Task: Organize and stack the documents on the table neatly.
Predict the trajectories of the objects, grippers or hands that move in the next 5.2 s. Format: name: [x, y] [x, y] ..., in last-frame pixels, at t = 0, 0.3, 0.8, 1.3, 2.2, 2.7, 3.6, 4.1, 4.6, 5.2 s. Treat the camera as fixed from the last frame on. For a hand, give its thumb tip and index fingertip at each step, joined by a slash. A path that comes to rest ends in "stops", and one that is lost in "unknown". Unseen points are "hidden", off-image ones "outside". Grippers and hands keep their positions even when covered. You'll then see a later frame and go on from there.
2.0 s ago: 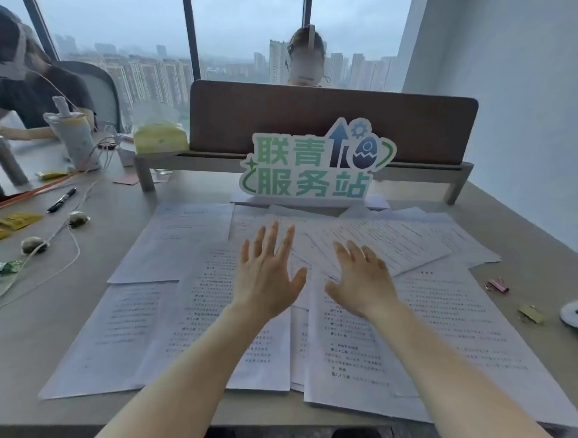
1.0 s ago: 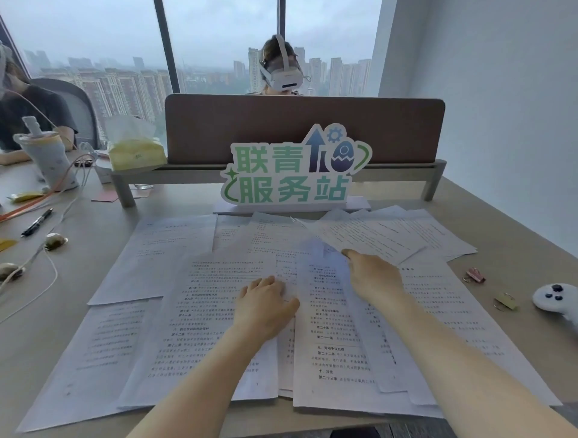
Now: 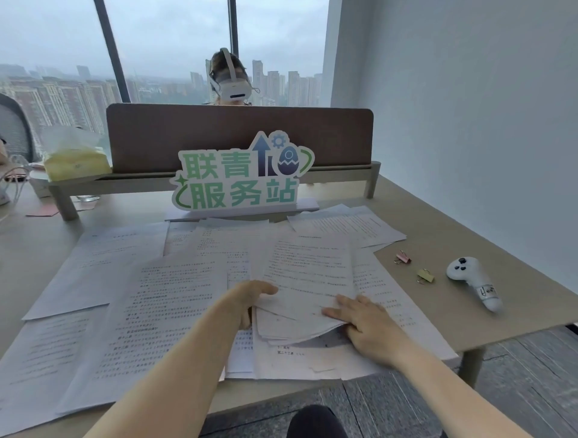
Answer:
stack of printed white papers: [305, 284] [307, 284] [314, 288] [305, 234] [293, 227] [319, 255] [336, 265] [334, 273] [329, 281] [333, 296]
densely printed white sheets: [154, 325] [154, 325] [154, 325] [154, 325] [154, 325] [151, 323] [189, 285] [196, 274] [196, 272] [266, 284]
left hand: [283, 294]/[274, 296] [278, 305]/[262, 283] [286, 301]/[283, 291] [273, 261]/[270, 247] [239, 263]/[223, 250] [222, 322]/[211, 290] [230, 275]/[237, 265] [263, 296]/[247, 274] [229, 271]/[231, 273] [300, 289]/[308, 288]
right hand: [347, 323]/[321, 303] [348, 290]/[353, 279] [370, 291]/[372, 275] [341, 245]/[353, 239] [333, 216]/[332, 223] [354, 242]/[353, 239] [370, 247]/[369, 240] [366, 258]/[368, 253] [365, 264]/[366, 255] [352, 239]/[344, 253]

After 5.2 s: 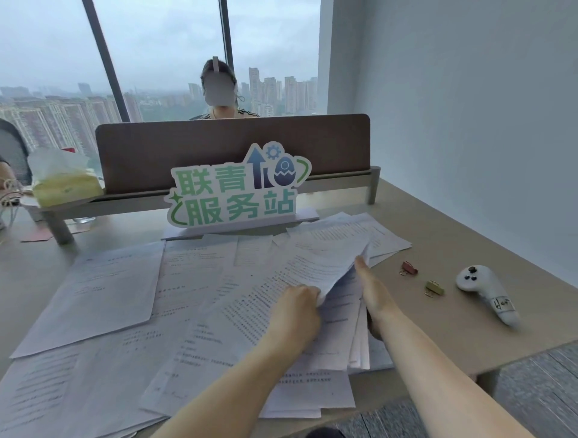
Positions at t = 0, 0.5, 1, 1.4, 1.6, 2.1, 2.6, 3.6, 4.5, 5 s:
stack of printed white papers: [336, 316] [319, 310] [296, 285] [283, 280] [283, 270] [278, 265] [275, 218] [221, 263] [186, 303] [210, 290]
densely printed white sheets: [262, 312] [288, 314] [287, 294] [282, 280] [282, 270] hidden hidden hidden hidden hidden
bunch of printed white sheets: [274, 374] [274, 374] [274, 374] [274, 374] [274, 374] [274, 374] [274, 374] [274, 374] [285, 298] [298, 260]
left hand: [300, 311]/[309, 312] [293, 292]/[283, 274] [220, 275]/[221, 289] [221, 267]/[228, 271] [215, 251]/[225, 256] [209, 217]/[218, 220] [233, 209]/[224, 201] [191, 270]/[185, 265] [155, 304]/[151, 301] [184, 289]/[180, 286]
right hand: [353, 255]/[346, 268] [344, 303]/[343, 293] [341, 276]/[334, 264] [335, 270]/[328, 254] [344, 260]/[336, 246] [331, 245]/[320, 236] [310, 220]/[308, 204] [303, 258]/[305, 268] [333, 273]/[338, 245] [342, 252]/[343, 245]

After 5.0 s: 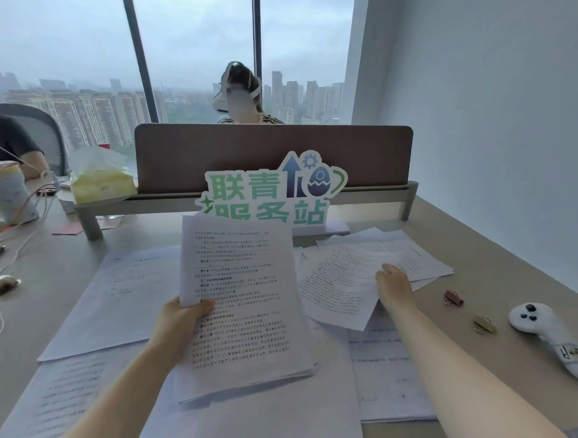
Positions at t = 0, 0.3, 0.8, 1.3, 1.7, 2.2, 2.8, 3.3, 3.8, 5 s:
stack of printed white papers: [242, 305] [250, 305] [251, 310] [252, 313] [246, 309] [250, 314] [252, 320] [256, 316] [261, 318] [269, 326]
bunch of printed white sheets: [343, 284] [339, 283] [338, 282] [338, 277] [366, 254] [374, 278] [373, 277] [412, 234] [365, 215] [269, 319]
left hand: [216, 303]/[212, 299] [225, 302]/[219, 299] [226, 306]/[221, 303] [226, 306]/[220, 304] [221, 307]/[216, 305] [224, 313]/[218, 310] [224, 318]/[219, 317] [224, 320]/[220, 316] [226, 317]/[223, 313] [220, 326]/[222, 310]
right hand: [382, 275]/[382, 266] [383, 296]/[364, 278] [380, 314]/[345, 281] [377, 294]/[355, 281] [390, 277]/[384, 278] [390, 281]/[388, 280] [382, 292]/[389, 288] [434, 261]/[430, 265] [394, 233]/[395, 237] [305, 303]/[301, 300]

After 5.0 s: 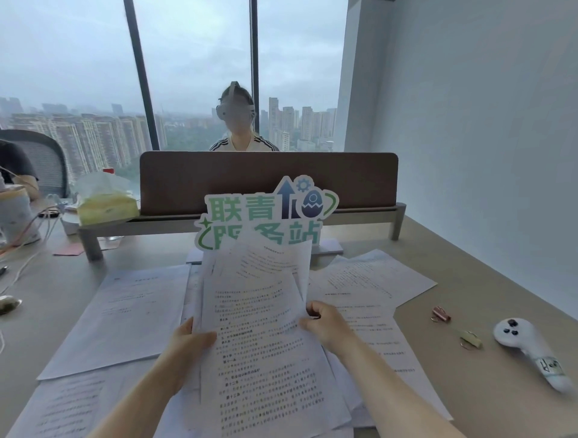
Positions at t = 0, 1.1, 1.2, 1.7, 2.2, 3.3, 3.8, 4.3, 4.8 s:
stack of printed white papers: [264, 343] [271, 272] [268, 276] [228, 295] [213, 347] [229, 343] [231, 338] [233, 338] [236, 339]
bunch of lightly printed white sheets: [284, 404] [284, 404] [284, 404] [284, 404] [298, 403] [341, 358] [344, 310] [348, 302] [342, 297]
left hand: [216, 343]/[218, 328] [237, 292]/[231, 281] [244, 291]/[238, 283] [198, 303]/[193, 302] [178, 352]/[175, 352] [198, 348]/[194, 347] [201, 339]/[198, 338] [203, 340]/[201, 339] [205, 343]/[202, 343]
right hand: [298, 320]/[294, 318] [308, 267]/[311, 254] [297, 269]/[300, 256] [320, 314]/[329, 315] [311, 362]/[329, 334] [353, 338]/[390, 313] [379, 287]/[382, 282] [390, 298]/[399, 294] [365, 305]/[400, 281]

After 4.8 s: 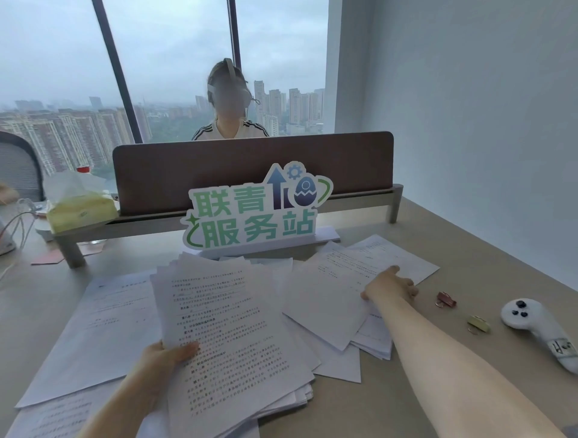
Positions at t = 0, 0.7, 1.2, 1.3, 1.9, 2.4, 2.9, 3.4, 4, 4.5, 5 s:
stack of printed white papers: [233, 343] [234, 344] [236, 345] [235, 346] [233, 358] [244, 345] [238, 349] [235, 322] [251, 263] [258, 271] [349, 311]
bunch of lightly printed white sheets: [343, 291] [359, 275] [358, 244] [345, 245] [256, 303] [237, 352] [230, 356] hidden hidden hidden hidden
left hand: [199, 351]/[197, 350] [197, 352]/[197, 350] [196, 353]/[195, 353] [194, 354]/[194, 352] [176, 326]/[192, 341] [199, 341]/[200, 341] [199, 361]/[198, 345] [192, 342]/[192, 322] [207, 300]/[199, 283] [225, 308]/[221, 312] [318, 335]/[312, 317]
right hand: [367, 295]/[402, 268] [397, 284]/[415, 244] [388, 242]/[423, 199] [375, 240]/[409, 195] [299, 276]/[294, 253] [288, 316]/[275, 298] [277, 312]/[276, 285] [273, 295]/[284, 284] [281, 281]/[289, 250] [293, 279]/[285, 272] [384, 308]/[384, 307]

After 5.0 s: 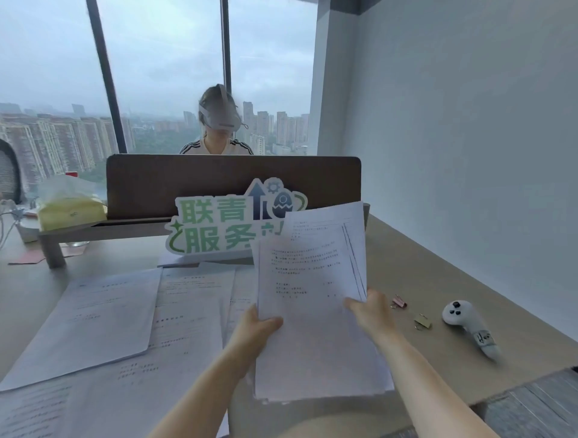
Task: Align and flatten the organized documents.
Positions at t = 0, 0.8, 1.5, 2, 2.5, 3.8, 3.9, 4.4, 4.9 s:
stack of printed white papers: [316, 312] [384, 335] [379, 341] [397, 332] stops
loose white title pages: [181, 334] [181, 334] [181, 334] [181, 334] [202, 339] [185, 300] [186, 297] [198, 306] [201, 319]
lightly printed white sheet: [90, 323] [90, 323] [90, 323] [90, 323] [90, 323] [90, 323] [90, 323] [90, 323] [128, 332]
left hand: [284, 323]/[280, 310] [349, 333]/[344, 323] [329, 336]/[330, 339] [263, 330]/[261, 317] [227, 359]/[210, 334] [231, 326]/[233, 336] [243, 320]/[243, 336] [195, 319]/[199, 308] [208, 351]/[195, 313]
right hand: [341, 303]/[343, 303] [424, 332]/[428, 334] [417, 332]/[430, 316] [313, 325]/[316, 313] [258, 349]/[285, 318] [246, 295]/[256, 313] [241, 307]/[251, 317] [266, 323]/[270, 314] [264, 332]/[263, 324]

